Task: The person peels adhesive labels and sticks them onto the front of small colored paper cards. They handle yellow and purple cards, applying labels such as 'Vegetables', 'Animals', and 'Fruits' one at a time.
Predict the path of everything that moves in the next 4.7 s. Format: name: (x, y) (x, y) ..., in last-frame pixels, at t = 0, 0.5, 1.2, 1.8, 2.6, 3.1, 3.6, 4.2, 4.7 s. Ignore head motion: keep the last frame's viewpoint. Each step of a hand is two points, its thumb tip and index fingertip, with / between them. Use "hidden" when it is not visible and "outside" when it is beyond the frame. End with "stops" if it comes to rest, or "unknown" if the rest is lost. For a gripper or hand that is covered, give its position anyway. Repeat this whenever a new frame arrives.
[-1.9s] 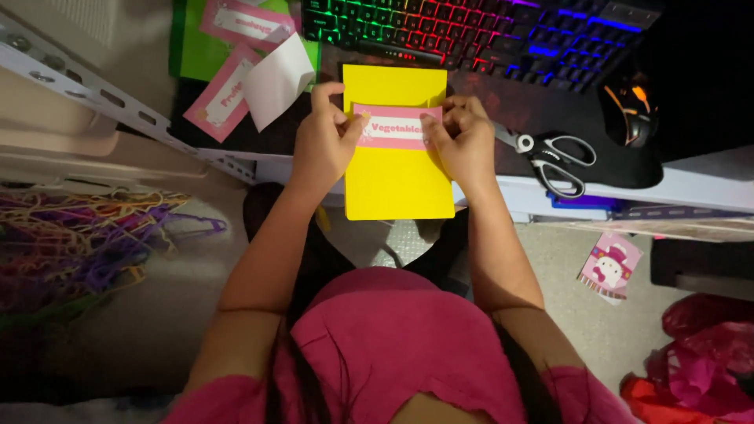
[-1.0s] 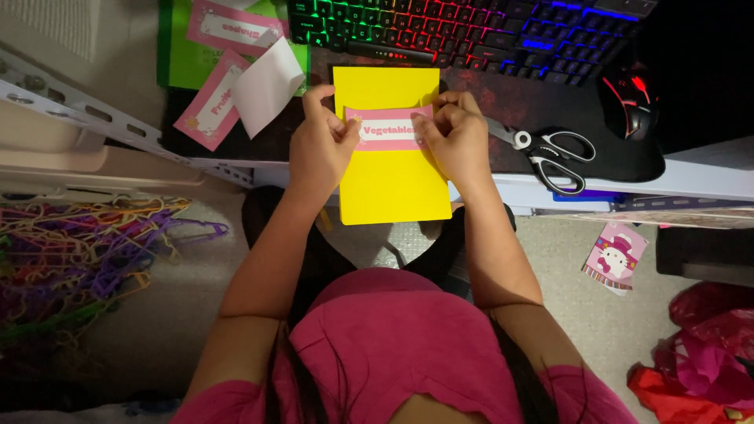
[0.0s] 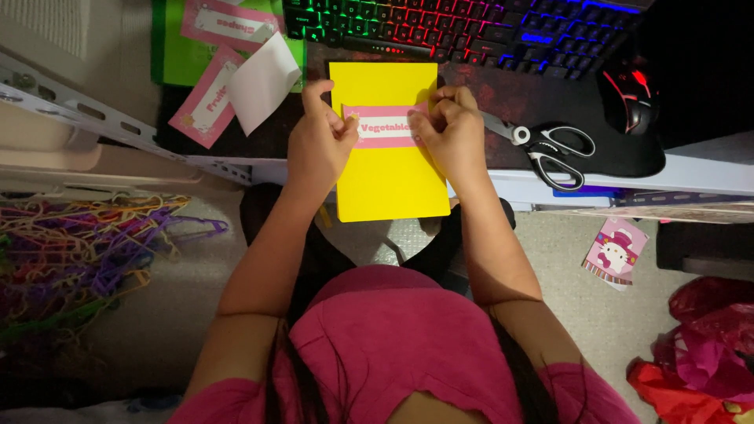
yellow folded card: (388, 145) (384, 146) (379, 144) (396, 134) (413, 148) (363, 200) (398, 207) (377, 203) (377, 203)
pink 'Vegetables' label: (385, 127) (383, 128) (383, 130) (397, 119) (415, 133) (365, 199) (406, 203) hidden hidden
purple folded card: hidden hidden (499, 181) hidden hidden (492, 219) (546, 245) (475, 278) (405, 174)
pink 'Animals' label: hidden hidden hidden hidden hidden (494, 218) (551, 245) (477, 276) (407, 174)
left hand: (350, 122)/(331, 87) (348, 116)/(325, 82) (363, 154)/(351, 103) (364, 192)/(341, 156) (380, 197)/(365, 174) (314, 233)/(316, 214) (365, 216)/(369, 199) (432, 281)/(438, 208) (359, 199)/(320, 140)
right hand: (415, 114)/(429, 124) (419, 126)/(407, 92) (481, 201)/(488, 189) (507, 124)/(503, 125) (484, 148)/(481, 137) (523, 236)/(522, 222) (594, 267)/(596, 254) (537, 245)/(541, 226) (485, 123)/(488, 107)

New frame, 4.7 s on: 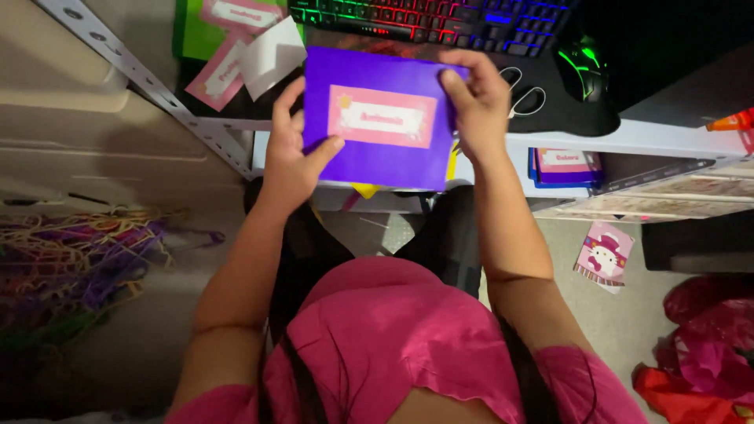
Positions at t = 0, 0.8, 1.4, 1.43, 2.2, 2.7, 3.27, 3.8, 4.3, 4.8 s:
purple folded card: (381, 119) (350, 87) (338, 84) (338, 84) (336, 85) (336, 83) (343, 90) (356, 97) stops
pink 'Animals' label: (382, 118) (358, 88) (362, 82) (361, 82) (360, 81) (358, 80) (348, 85) (356, 92) (354, 91) (363, 89)
left hand: (339, 137)/(304, 83) (337, 119)/(300, 80) (345, 118)/(315, 82) (345, 118)/(316, 82) (347, 113)/(317, 75) (347, 112)/(318, 75) (336, 125)/(322, 78) (325, 133)/(315, 86) (319, 84)/(312, 55) (317, 85)/(312, 57)
right hand: (446, 72)/(447, 58) (343, 112)/(342, 98) (345, 101)/(350, 91) (345, 100)/(350, 91) (352, 102)/(352, 93) (353, 89)/(352, 93) (347, 88)/(347, 96) (361, 88)/(359, 97) (360, 84)/(357, 94) (381, 82)/(376, 88)

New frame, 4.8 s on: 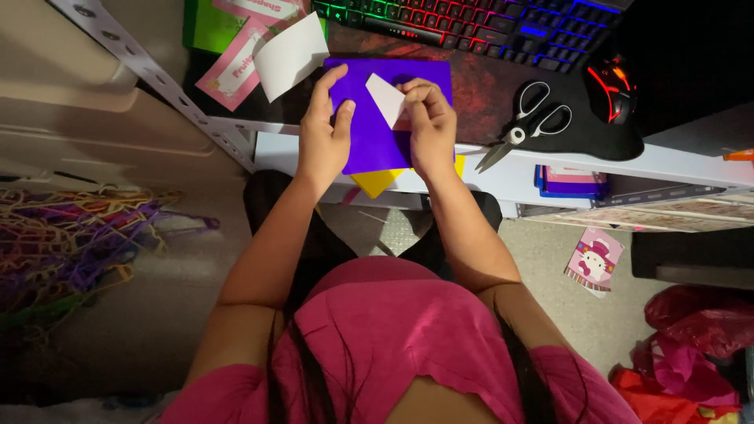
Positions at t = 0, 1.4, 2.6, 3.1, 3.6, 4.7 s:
purple folded card: (386, 115) (414, 115) (439, 127) (434, 126) stops
pink 'Animals' label: (390, 100) (466, 86) (476, 74) (456, 99) (458, 103) (477, 133)
left hand: (348, 99)/(344, 69) (359, 98)/(358, 66) (439, 134)/(433, 65) (438, 140)/(433, 88) stops
right hand: (412, 97)/(408, 104) (507, 86)/(514, 93) (504, 64)/(506, 73) (516, 118)/(502, 106) (476, 67)/(466, 81) (507, 142)/(538, 135)

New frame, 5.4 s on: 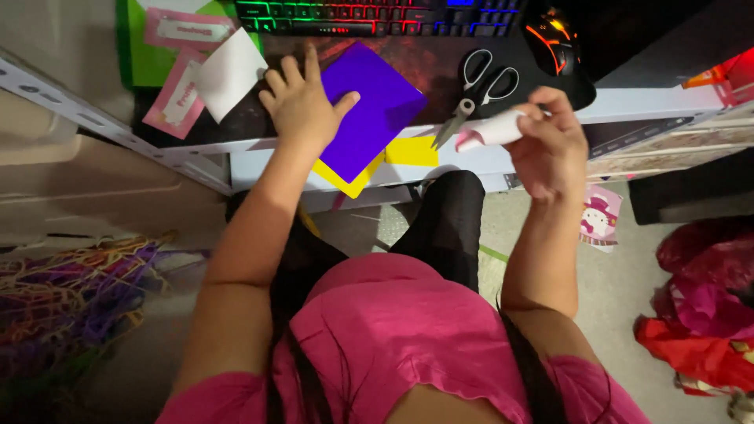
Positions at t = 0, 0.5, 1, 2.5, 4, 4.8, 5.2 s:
pink 'Animals' label: (495, 130) (428, 124) (441, 108) (385, 105) (357, 104) (351, 100) (353, 97)
left hand: (357, 93)/(313, 46) (407, 135)/(428, 123) (418, 133)/(423, 138) (361, 112)/(367, 122) (323, 87)/(333, 78) (316, 100)/(321, 93) (319, 101)/(323, 91)
right hand: (521, 122)/(534, 100) (451, 109)/(456, 93) (437, 113)/(434, 92) (410, 136)/(403, 123) (389, 119)/(401, 105) (389, 89)/(395, 71) (383, 91)/(399, 56)

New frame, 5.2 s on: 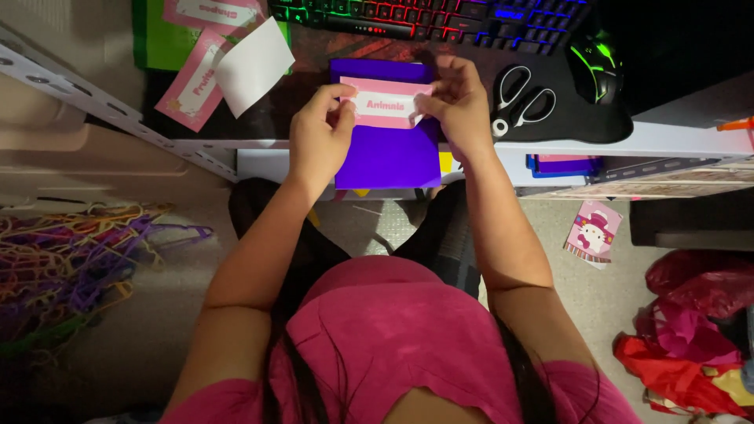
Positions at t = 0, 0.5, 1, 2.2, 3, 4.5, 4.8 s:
purple folded card: (385, 127) (385, 127) (385, 127) (385, 127) (383, 122) (356, 136) (355, 151)
pink 'Animals' label: (384, 104) (383, 105) (383, 105) (383, 106) (383, 107) (355, 129) (353, 144)
left hand: (349, 105)/(354, 94) (351, 102)/(346, 83) (351, 101)/(334, 66) (350, 100)/(333, 65) (348, 105)/(350, 90) (333, 165)/(285, 128) (329, 162)/(322, 152)
right hand: (416, 99)/(438, 64) (411, 92)/(436, 58) (412, 91)/(440, 54) (411, 94)/(439, 51) (416, 97)/(432, 63) (396, 146)/(403, 74) (379, 162)/(402, 103)

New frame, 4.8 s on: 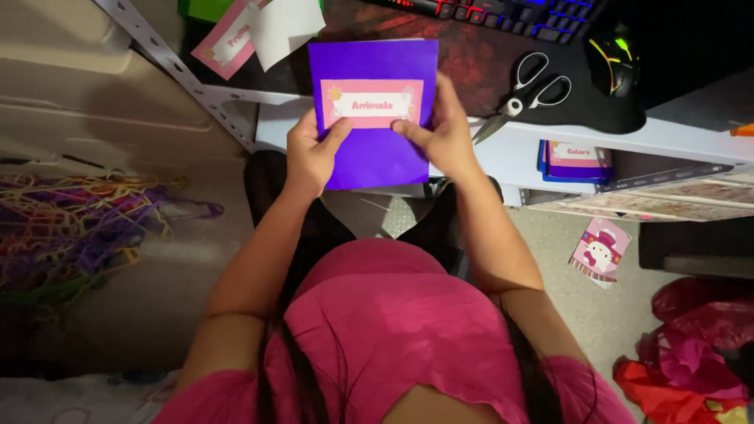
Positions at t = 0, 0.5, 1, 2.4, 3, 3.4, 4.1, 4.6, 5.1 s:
yellow folded card: (367, 122) (367, 122) (367, 122) (367, 122) (367, 122) (367, 122) (372, 130) (395, 164) (352, 173)
purple folded card: (373, 114) (396, 148) (406, 170) (413, 133) (375, 173) (437, 154) (449, 150) stops
pink 'Animals' label: (372, 105) (398, 146) (406, 165) (413, 126) (375, 167) (439, 137) (449, 138) stops
left hand: (348, 121)/(342, 112) (358, 125)/(326, 75) (375, 118)/(361, 110) (378, 142)/(367, 138) (260, 141)/(275, 157) (255, 112)/(247, 105) (332, 196)/(325, 172) (348, 217)/(324, 152) (301, 195)/(275, 145)
right hand: (395, 123)/(423, 67) (446, 148)/(440, 154) (437, 158)/(473, 116) (438, 138)/(442, 118) (394, 180)/(391, 184) (462, 144)/(469, 144) (381, 153)/(380, 154) (394, 205)/(386, 187) (405, 200)/(426, 135)

